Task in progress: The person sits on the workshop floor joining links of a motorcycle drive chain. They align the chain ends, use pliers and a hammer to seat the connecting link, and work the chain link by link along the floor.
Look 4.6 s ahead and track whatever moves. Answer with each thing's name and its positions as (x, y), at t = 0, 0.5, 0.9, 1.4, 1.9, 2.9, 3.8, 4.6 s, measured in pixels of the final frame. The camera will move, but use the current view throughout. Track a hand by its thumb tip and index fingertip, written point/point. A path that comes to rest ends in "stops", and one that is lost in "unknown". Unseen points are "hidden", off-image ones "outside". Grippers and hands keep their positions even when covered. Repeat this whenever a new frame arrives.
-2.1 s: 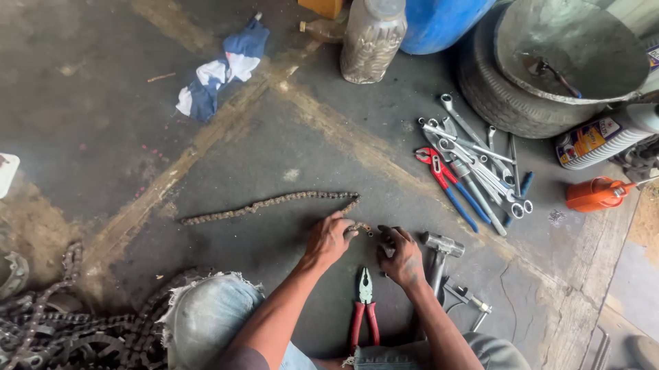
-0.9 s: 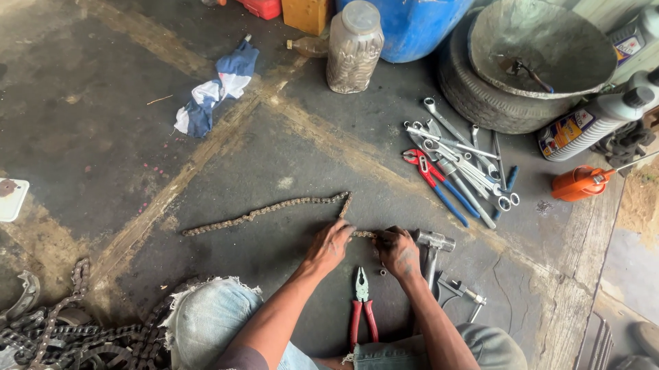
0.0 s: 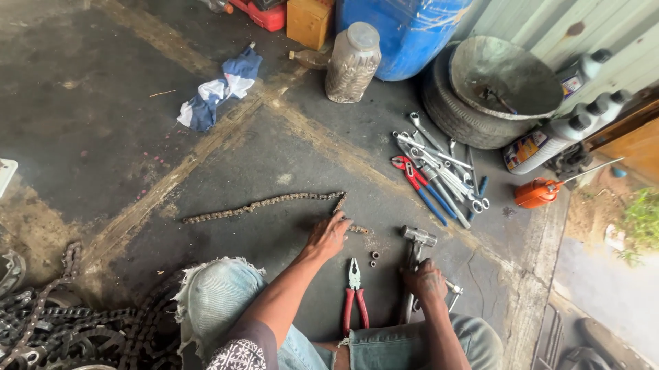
red-handled combination pliers: (354, 292) (350, 290) (368, 261) (376, 235) (361, 240) (361, 237) (388, 246) (360, 244)
left hand: (345, 236)/(348, 221) (344, 244)/(350, 221) (344, 237)/(350, 221) (346, 232)/(348, 224) (343, 228)/(346, 225) (340, 226)/(342, 228) stops
right hand: (401, 268)/(425, 267) (335, 299)/(372, 275) (369, 258)/(369, 257) (375, 255)/(376, 239) (363, 258)/(372, 239) (365, 254)/(375, 237) (395, 261)/(398, 247) (364, 262)/(372, 246)

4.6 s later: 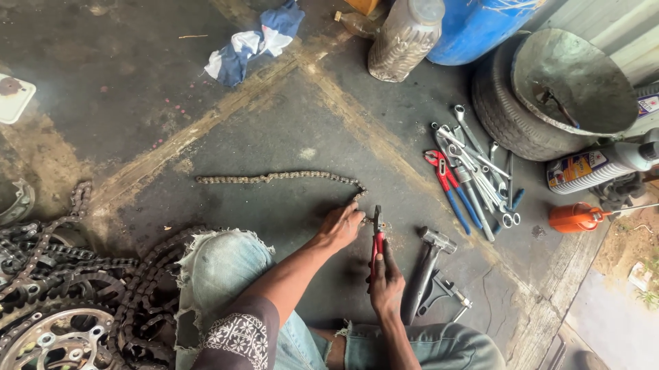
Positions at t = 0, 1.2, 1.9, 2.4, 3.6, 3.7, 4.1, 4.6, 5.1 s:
red-handled combination pliers: (378, 239) (376, 239) (390, 241) (405, 241) (377, 247) stops
left hand: (361, 222)/(356, 220) (356, 221)/(358, 216) (356, 222)/(357, 215) (358, 232)/(363, 217) (364, 219)/(369, 208) (366, 220)/(369, 208) (366, 223)/(369, 210) (367, 221)/(365, 211) (368, 228)/(362, 209)
right hand: (378, 256)/(388, 241) (377, 254)/(388, 241) (393, 253)/(385, 246) (400, 269)/(401, 247) (379, 271)/(373, 259) (379, 269)/(372, 259) (379, 266)/(375, 257) (375, 272)/(373, 256) (372, 283)/(380, 251)

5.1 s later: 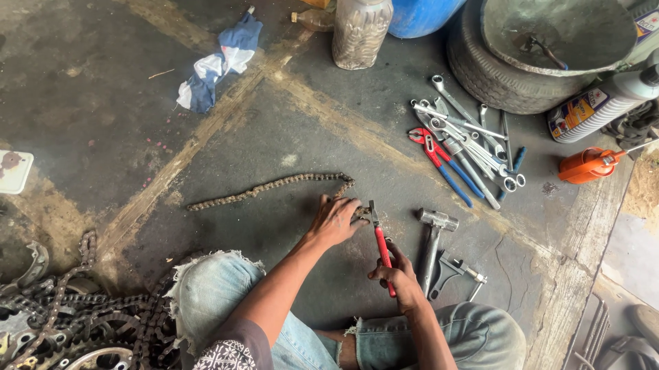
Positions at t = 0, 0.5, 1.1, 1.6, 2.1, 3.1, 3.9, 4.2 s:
right hand: (375, 276)/(382, 242) (373, 277)/(379, 242) (371, 272)/(369, 252) (371, 277)/(376, 246) (370, 273)/(381, 239) (372, 266)/(373, 262) (379, 271)/(383, 244) (380, 272)/(381, 245)

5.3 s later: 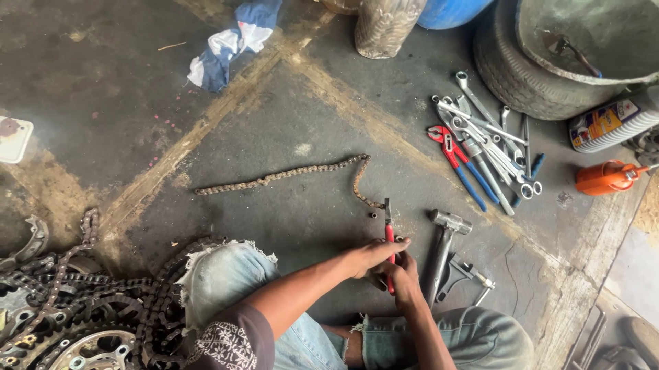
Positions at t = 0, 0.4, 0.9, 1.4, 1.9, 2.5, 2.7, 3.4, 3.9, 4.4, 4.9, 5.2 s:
red-handled combination pliers: (389, 233) (385, 226) (385, 228) (386, 224) (388, 223) (391, 224) (390, 232) (383, 230) (379, 228) (398, 223) stops
left hand: (409, 239)/(399, 264) (404, 226)/(390, 250) (418, 229)/(392, 249) (416, 240)/(389, 246) (407, 231)/(387, 239) (410, 219)/(390, 239) (403, 210)/(378, 216) (350, 203)/(351, 193) (350, 204)/(350, 195) (365, 212)/(373, 195) (384, 196)/(364, 195) (360, 187)/(362, 184)
right hand: (381, 267)/(383, 256) (376, 264)/(388, 237) (377, 263)/(380, 242) (377, 265)/(379, 254) (378, 263)/(383, 255) (380, 256)/(385, 242) (382, 254)/(383, 236) unknown

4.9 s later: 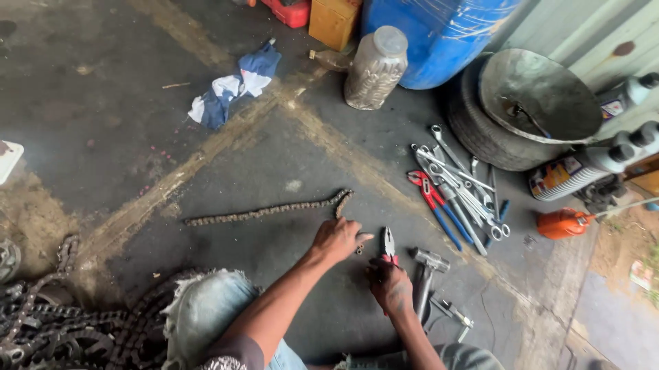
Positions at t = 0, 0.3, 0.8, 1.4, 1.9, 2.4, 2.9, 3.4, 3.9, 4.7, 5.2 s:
rusty drive chain length: (288, 207) (288, 203) (304, 199) (304, 200) (309, 201) (302, 202) (284, 207) (285, 203) (295, 198) (275, 207) (268, 208)
steel hammer: (425, 282) (425, 282) (425, 282) (425, 282) (425, 282) (425, 282) (425, 282) (421, 272) (419, 273) (423, 263) (385, 264)
small steel nut: (358, 253) (358, 253) (358, 253) (356, 239) hidden hidden hidden hidden hidden hidden hidden
left hand: (371, 234)/(352, 232) (349, 224)/(350, 221) (345, 228)/(348, 224) (346, 233)/(346, 228) (345, 238)/(342, 230) (346, 239)/(341, 229) (352, 239)/(346, 232) (348, 235)/(346, 236) (350, 238)/(348, 232) (343, 235)/(346, 224) (349, 235)/(352, 232)
right hand: (368, 270)/(370, 263) (373, 263)/(391, 247) (361, 270)/(360, 258) (354, 268)/(355, 245) (363, 259)/(366, 253) (385, 251)/(388, 251) (413, 276)/(421, 274) (405, 276)/(415, 278) (403, 281)/(426, 282) (415, 272)/(425, 272) (376, 279)/(393, 259)

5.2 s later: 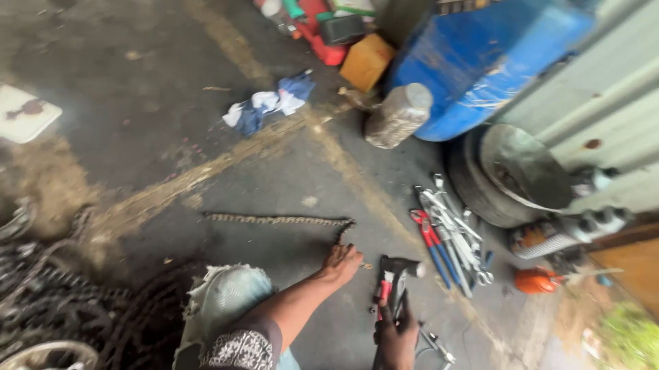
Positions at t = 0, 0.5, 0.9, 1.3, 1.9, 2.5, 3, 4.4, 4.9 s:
steel hammer: (396, 291) (379, 284) (377, 284) (379, 285) (392, 318) (379, 337) (395, 353) (360, 322) (382, 324)
left hand: (354, 263)/(356, 261) (356, 263)/(357, 266) (355, 261)/(355, 265) (352, 257)/(352, 259) (346, 257)/(347, 254) outside/(305, 355) outside (337, 299)/(331, 272) (338, 266)/(349, 247)
right hand: (384, 305)/(400, 289) (367, 297)/(387, 276) (365, 298)/(382, 276) (367, 298)/(384, 275) (387, 321)/(378, 327) (382, 336)/(373, 330) (400, 338)/(389, 343) (362, 323)/(351, 318) (388, 317)/(379, 321)

